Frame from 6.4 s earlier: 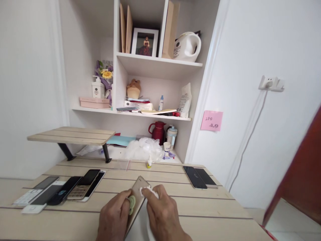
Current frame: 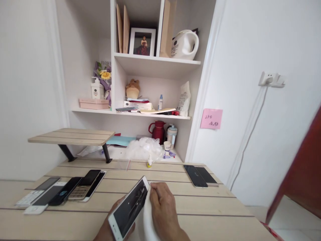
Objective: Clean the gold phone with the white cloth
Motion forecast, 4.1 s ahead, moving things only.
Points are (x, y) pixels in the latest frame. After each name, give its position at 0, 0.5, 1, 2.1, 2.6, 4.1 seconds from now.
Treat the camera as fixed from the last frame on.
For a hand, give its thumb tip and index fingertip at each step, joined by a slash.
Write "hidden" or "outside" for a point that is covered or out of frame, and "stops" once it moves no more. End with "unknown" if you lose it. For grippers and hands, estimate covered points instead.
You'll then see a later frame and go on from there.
gold phone with white front: (129, 209) (124, 201) (131, 197) (136, 209) (135, 210) (126, 223)
white cloth: (146, 221) (138, 222) (135, 222) (143, 226) stops
left hand: (134, 219)/(132, 202) (128, 195)/(120, 218) (123, 195)/(130, 190) (129, 203)/(135, 186) (129, 203)/(134, 184) (137, 199)/(143, 195)
right hand: (154, 189)/(149, 189) (144, 200)/(142, 207) (130, 223)/(128, 221) (148, 199)/(141, 198) (149, 200)/(140, 194) (145, 192)/(138, 200)

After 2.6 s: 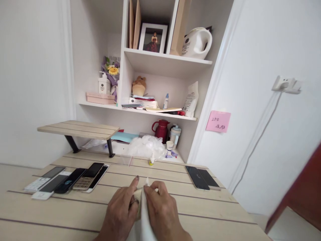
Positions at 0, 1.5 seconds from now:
gold phone with white front: (137, 204) (128, 216)
left hand: (132, 197)/(138, 179) (140, 194)/(145, 191)
right hand: (151, 196)/(142, 190) (149, 188)/(141, 195)

